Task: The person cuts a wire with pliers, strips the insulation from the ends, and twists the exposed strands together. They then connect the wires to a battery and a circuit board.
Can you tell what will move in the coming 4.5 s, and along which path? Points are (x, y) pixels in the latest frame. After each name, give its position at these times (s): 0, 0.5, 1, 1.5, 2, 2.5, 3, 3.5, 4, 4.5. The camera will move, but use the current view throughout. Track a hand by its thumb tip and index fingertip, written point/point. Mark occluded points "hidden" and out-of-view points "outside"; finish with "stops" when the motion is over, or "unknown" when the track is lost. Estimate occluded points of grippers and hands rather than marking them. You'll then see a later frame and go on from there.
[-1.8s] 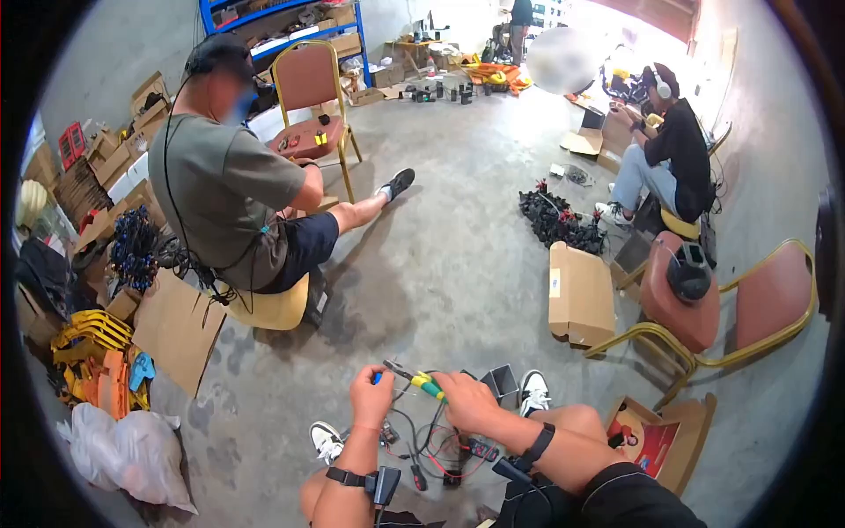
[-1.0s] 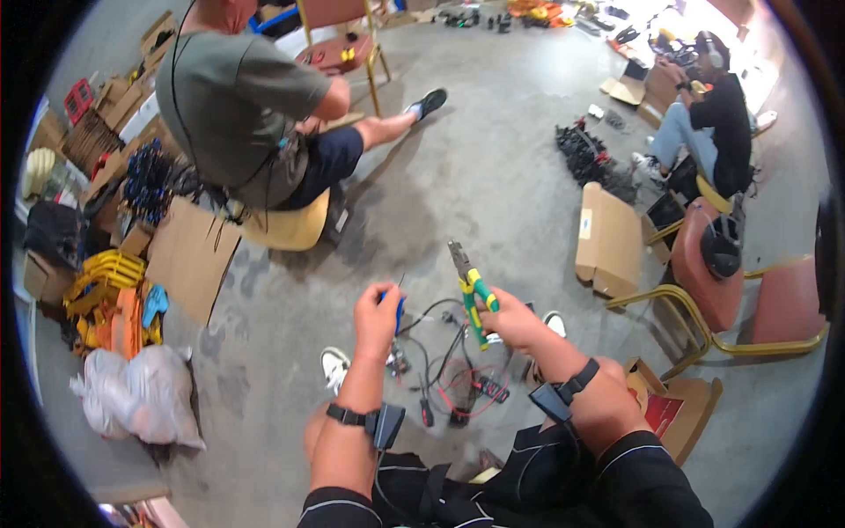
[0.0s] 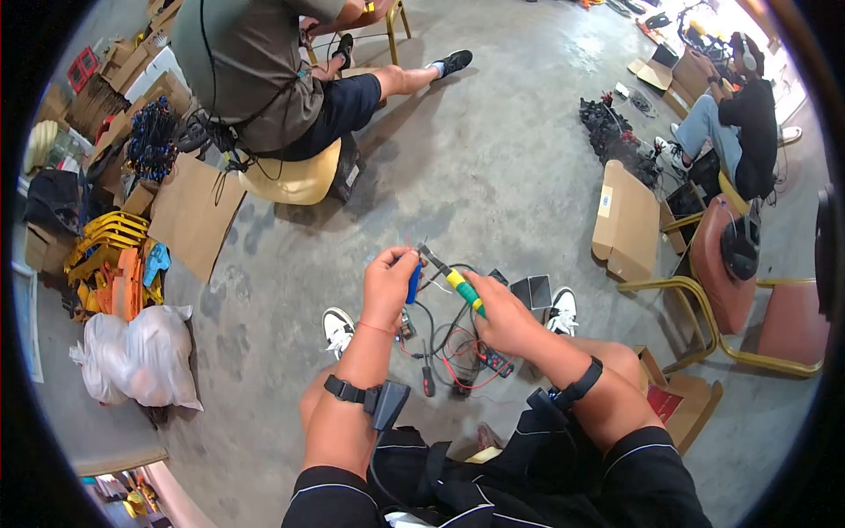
green and yellow pliers: (457, 281) (460, 280) (459, 280) (460, 289) (467, 324) (483, 328) (474, 294) (470, 291) (460, 296) (466, 291)
blue battery pack with wires: (415, 281) (419, 288) (419, 288) (412, 293) (395, 311) (414, 313) (429, 304) (408, 307) (419, 300) (422, 302)
left hand: (413, 251)/(416, 252) (417, 256)/(422, 255) (417, 256)/(422, 253) (411, 257)/(415, 261) (409, 281)/(413, 283) (429, 281)/(436, 284) (440, 270)/(444, 280) (419, 275)/(422, 279) (427, 267)/(431, 275) (435, 268)/(436, 277)
right hand: (483, 317)/(467, 274) (484, 313)/(475, 272) (485, 308)/(475, 267) (479, 323)/(467, 283) (484, 368)/(454, 338) (496, 372)/(472, 341) (489, 337)/(471, 308) (485, 326)/(469, 303) (477, 331)/(460, 289) (485, 324)/(463, 295)

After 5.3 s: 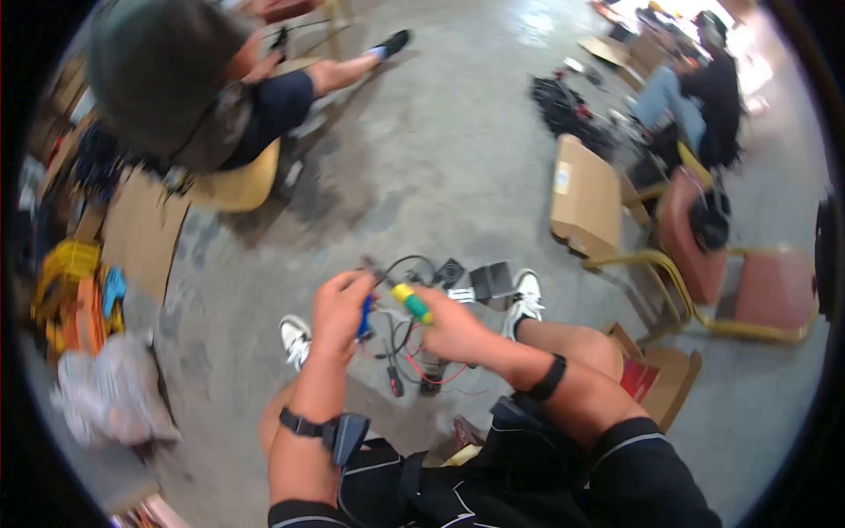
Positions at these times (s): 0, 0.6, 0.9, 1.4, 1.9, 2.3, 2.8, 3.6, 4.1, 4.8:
green and yellow pliers: (403, 294) (481, 230) (449, 238) (410, 283) (411, 286) (412, 290) (412, 289) (409, 290) (438, 275) (438, 267)
blue battery pack with wires: (364, 315) (330, 317) (356, 311) (355, 311) (358, 312) (360, 314) (360, 314) (356, 314) (347, 322) (342, 316)
left hand: (369, 276)/(376, 281) (331, 277)/(335, 279) (358, 270)/(364, 274) (360, 272)/(369, 280) (366, 273)/(374, 282) (369, 272)/(379, 284) (368, 273)/(379, 284) (370, 274)/(377, 285) (362, 283)/(369, 292) (349, 274)/(360, 280)
right hand: (429, 326)/(407, 288) (469, 259)/(470, 243) (450, 275)/(436, 249) (438, 317)/(406, 294) (444, 320)/(406, 291) (441, 323)/(404, 291) (443, 321)/(409, 284) (436, 321)/(406, 288) (447, 297)/(436, 274) (450, 292)/(435, 268)

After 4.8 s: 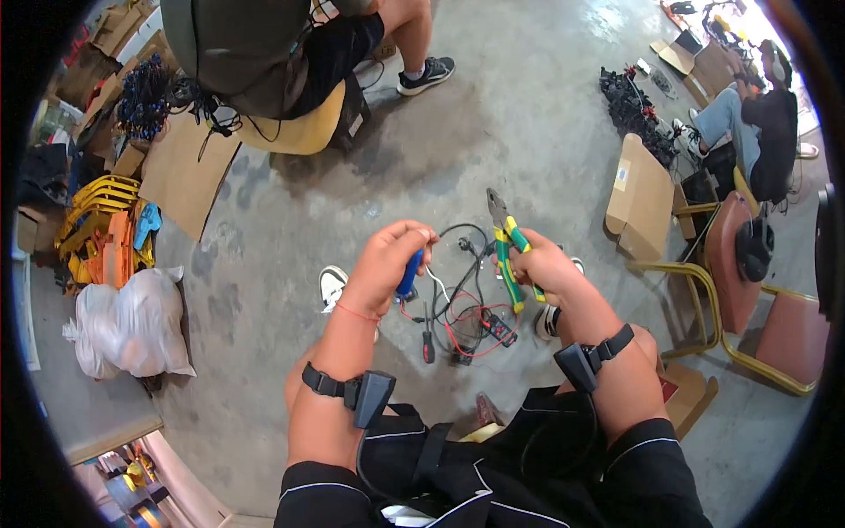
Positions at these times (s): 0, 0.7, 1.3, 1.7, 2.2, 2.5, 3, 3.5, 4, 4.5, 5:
green and yellow pliers: (506, 239) (480, 310) (459, 317) (462, 325) stops
blue battery pack with wires: (409, 273) (361, 260) (314, 238) (356, 260) (412, 267) (437, 264) (489, 287) (481, 272) (477, 269) (482, 244) hidden
left hand: (425, 230)/(434, 238) (354, 215)/(369, 224) (327, 227)/(339, 237) (370, 257)/(376, 269) (432, 268)/(436, 275) (458, 263)/(460, 267) (485, 265)/(496, 270) (502, 284)/(506, 273) (490, 272)/(487, 266) (485, 262)/(476, 260) (485, 266)/(485, 257)
right hand: (515, 266)/(501, 240) (476, 323)/(485, 325) (466, 334)/(480, 313) (466, 284)/(469, 275) (442, 287)/(448, 261) (475, 259)/(481, 260) (510, 265)/(513, 260) (515, 271)/(520, 269) (499, 268)/(513, 270) (497, 269)/(502, 257) (500, 269)/(504, 260)

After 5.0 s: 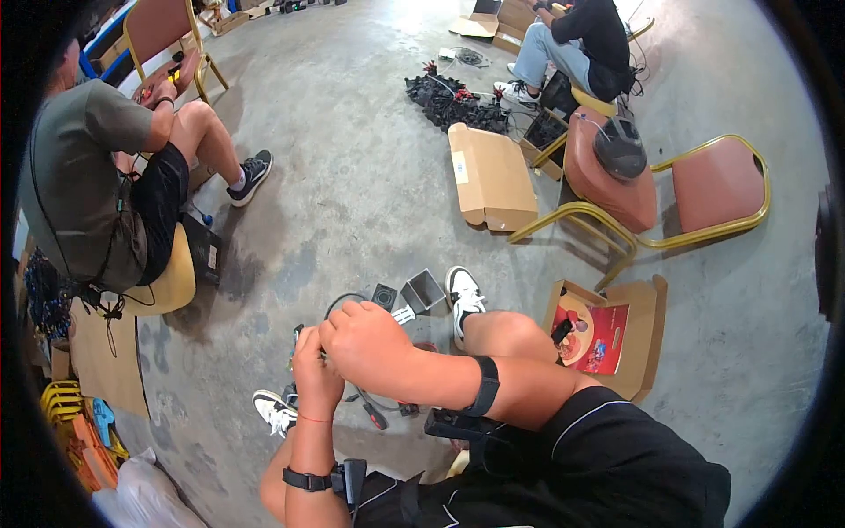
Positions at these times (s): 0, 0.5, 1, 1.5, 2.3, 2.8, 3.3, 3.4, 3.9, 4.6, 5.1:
blue battery pack with wires: hidden hidden hidden (323, 328) (338, 344) (335, 316) (338, 328) (337, 333) (339, 341) (330, 343) (324, 340)
left hand: (339, 343)/(334, 336) (333, 332)/(328, 320) (351, 352)/(336, 329) (378, 398)/(385, 387) (355, 349)/(334, 340) (338, 327)/(328, 315) (361, 342)/(348, 307) (354, 337)/(333, 315) (361, 342)/(340, 325) (348, 346)/(336, 332) (345, 345)/(325, 323)
right hand: (340, 346)/(338, 338) (331, 345)/(329, 334) (342, 321)/(349, 312) (332, 322)/(341, 315) (333, 335)/(337, 329) (338, 311)/(343, 308) (335, 328)/(338, 324) (336, 324)/(339, 319) (344, 318)/(349, 313) (342, 329)/(343, 320) (341, 312)/(344, 306)

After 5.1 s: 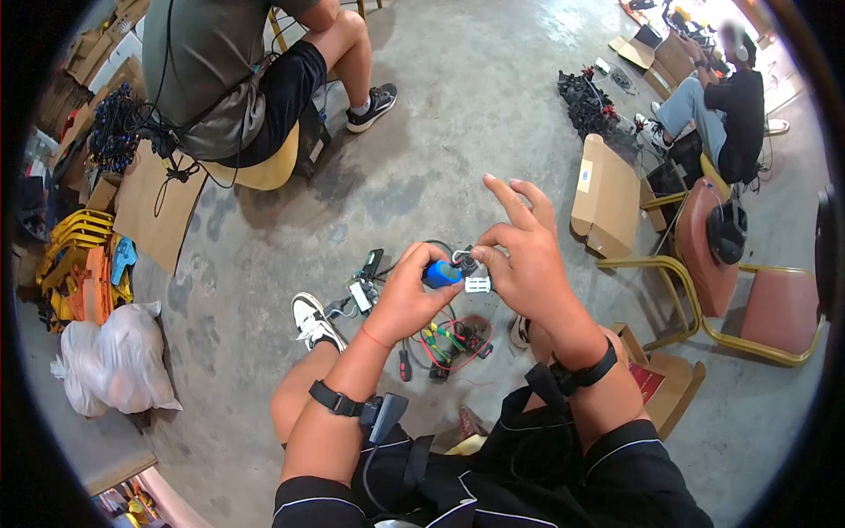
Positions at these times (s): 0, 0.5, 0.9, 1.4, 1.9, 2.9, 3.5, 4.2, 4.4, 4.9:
blue battery pack with wires: (442, 273) (451, 274) (440, 277) (437, 264) (419, 255) (433, 267) (440, 271) (441, 284) (448, 283) (438, 275)
left hand: (454, 287)/(446, 257) (448, 286)/(458, 244) (457, 286)/(441, 264) (451, 276)/(443, 257) (428, 265)/(424, 240) (437, 275)/(432, 253) (444, 284)/(439, 257) (445, 294)/(448, 270) (459, 301)/(453, 273) (453, 282)/(444, 263)
right hand: (481, 254)/(486, 250) (479, 261)/(484, 257) (474, 265)/(480, 263) (477, 251)/(481, 247) (485, 221)/(483, 211) (467, 262)/(474, 253) (470, 268)/(473, 259) (478, 276)/(476, 269) (477, 269)/(476, 264) (470, 265)/(471, 257)

